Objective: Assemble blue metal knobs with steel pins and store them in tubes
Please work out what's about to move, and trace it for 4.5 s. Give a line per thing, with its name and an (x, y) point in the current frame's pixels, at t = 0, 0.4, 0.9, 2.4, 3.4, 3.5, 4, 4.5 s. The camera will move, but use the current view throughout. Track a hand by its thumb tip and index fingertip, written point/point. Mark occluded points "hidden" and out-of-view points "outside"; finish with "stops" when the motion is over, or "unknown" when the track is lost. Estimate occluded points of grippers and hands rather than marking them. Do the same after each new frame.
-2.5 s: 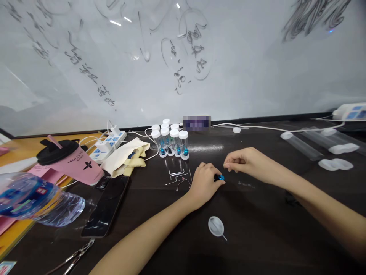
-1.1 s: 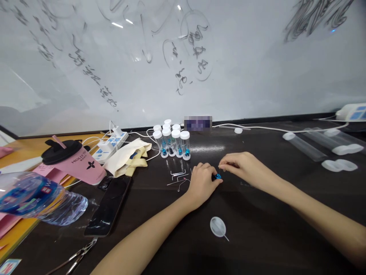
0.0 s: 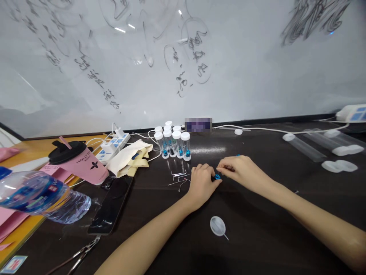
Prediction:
clear tube with blue knob inside: (186, 149) (186, 149) (186, 149) (186, 152) (168, 147) (169, 147) (181, 146) (187, 151)
white tube cap: (185, 136) (185, 136) (185, 136) (189, 142) hidden hidden (210, 126) (205, 129)
small steel hex key: hidden hidden hidden hidden hidden hidden (197, 133) (189, 134)
left hand: (220, 181)/(215, 179) (218, 180)/(215, 179) (221, 173)/(213, 167) (193, 153)/(191, 151) (175, 138)/(173, 136) (176, 139)/(174, 137) (190, 151)/(189, 144) (196, 152)/(195, 145)
right hand: (218, 168)/(222, 176) (217, 169)/(219, 177) (225, 162)/(222, 166) (185, 144)/(189, 144) (190, 166)/(188, 171) (190, 165)/(188, 170) (198, 128)/(198, 134) (194, 129)/(193, 134)

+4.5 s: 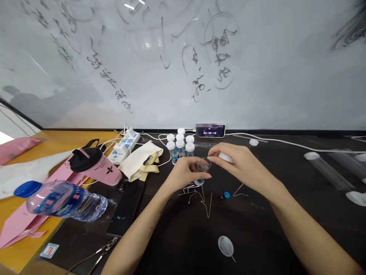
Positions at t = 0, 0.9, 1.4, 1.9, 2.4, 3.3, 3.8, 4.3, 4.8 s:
clear tube with blue knob inside: (200, 170) (198, 183) (198, 169) (185, 166) stops
white tube cap: (225, 157) (213, 163) (201, 154) (184, 156) stops
bent steel pin: (237, 191) (237, 191) (237, 191) (237, 191) (237, 191) (236, 198) (234, 198) stops
left hand: (211, 176)/(210, 166) (216, 178)/(209, 180) (207, 168)/(201, 166) (190, 166)/(185, 158) (183, 174)/(172, 161) (224, 208)/(226, 208) (230, 202)/(228, 196) (230, 202)/(228, 197) (230, 203)/(227, 200)
right hand: (213, 156)/(211, 159) (210, 172)/(201, 161) (212, 164)/(203, 140) (221, 166)/(211, 155) (245, 169)/(239, 170) (242, 196)/(243, 198) (235, 191)/(235, 190) (234, 193)/(234, 193) (233, 196)/(231, 199)

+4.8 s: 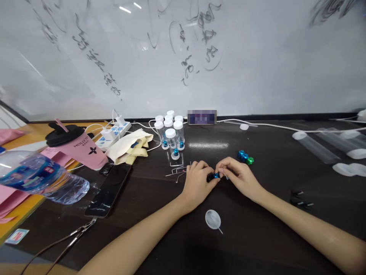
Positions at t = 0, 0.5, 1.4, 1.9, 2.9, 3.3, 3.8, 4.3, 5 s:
long V-shaped steel pin: (197, 187) (197, 187) (197, 187) (197, 187) (197, 187) (197, 187) (196, 175) (196, 169) (205, 194)
bent steel pin: hidden hidden hidden (200, 174) (205, 182) (202, 194) (196, 194) (196, 194) (203, 199)
left hand: (219, 179)/(216, 176) (203, 171)/(203, 165) (185, 168)/(188, 173) (195, 170)/(195, 174) (199, 179)/(200, 181) (192, 184)/(195, 186) (188, 169)/(190, 171) (194, 169)/(189, 171) (199, 194)/(199, 191)
right hand: (221, 168)/(219, 172) (222, 168)/(216, 168) (227, 162)/(221, 158) (233, 162)/(227, 158) (224, 184)/(215, 185) (215, 199)/(210, 201) (208, 198)/(200, 191) (227, 177)/(218, 173) (250, 151)/(240, 145)

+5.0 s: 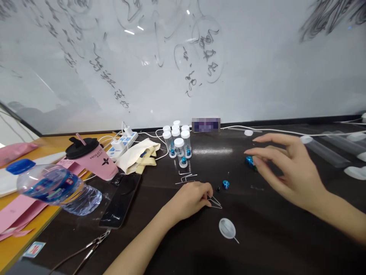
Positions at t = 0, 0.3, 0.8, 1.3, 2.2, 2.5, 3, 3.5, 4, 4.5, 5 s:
long V-shaped steel pin: (216, 202) (208, 194) (202, 187) (203, 187) (203, 186) (202, 184) (201, 179) (199, 172) (202, 178) (208, 187) (204, 188)
bent steel pin: (216, 207) (208, 198) (203, 192) (202, 193) (199, 196) stops
left hand: (210, 202)/(211, 199) (202, 195)/(205, 194) (202, 195)/(198, 189) (212, 194)/(215, 192) (196, 183)/(199, 188) (195, 186)/(199, 189) (193, 179)/(196, 181) (198, 174)/(196, 177) (196, 174)/(194, 177) (196, 179)/(199, 178) (181, 176)/(185, 179)
right hand: (258, 158)/(248, 153) (264, 156)/(256, 151) (278, 176)/(274, 175) (247, 200)/(240, 202) stops

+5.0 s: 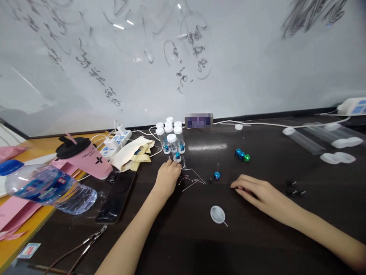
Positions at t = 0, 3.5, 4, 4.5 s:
bent steel pin: (226, 224) (226, 224) (226, 224) (223, 214)
left hand: (176, 170)/(180, 173) (181, 171)/(183, 175) (184, 173)/(184, 177) (220, 231)/(219, 203)
right hand: (238, 189)/(232, 191) (263, 174)/(265, 177) (239, 193)/(241, 196) (228, 216)/(230, 224)

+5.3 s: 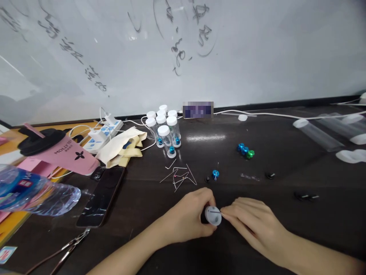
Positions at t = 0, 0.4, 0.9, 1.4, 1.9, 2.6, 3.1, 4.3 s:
open clear tube with white base: (213, 215) (213, 214) (213, 213) (215, 213) (210, 207) (211, 209) (211, 208) (215, 206)
bent steel pin: (217, 212) (216, 211) (216, 210) (218, 209) (219, 207) (219, 207) (218, 205) (220, 197)
left hand: (214, 228)/(217, 214) (213, 226)/(217, 214) (214, 224)/(215, 212) (221, 228)/(215, 211) (213, 219)/(211, 207) (214, 220)/(212, 208) (214, 217)/(211, 208) (225, 220)/(213, 206)
right hand: (229, 215)/(222, 220) (228, 215)/(219, 218) (227, 216)/(220, 220) (228, 213)/(223, 217) (229, 212)/(226, 220) (228, 212)/(224, 217) (227, 208)/(223, 216) (226, 196)/(230, 204)

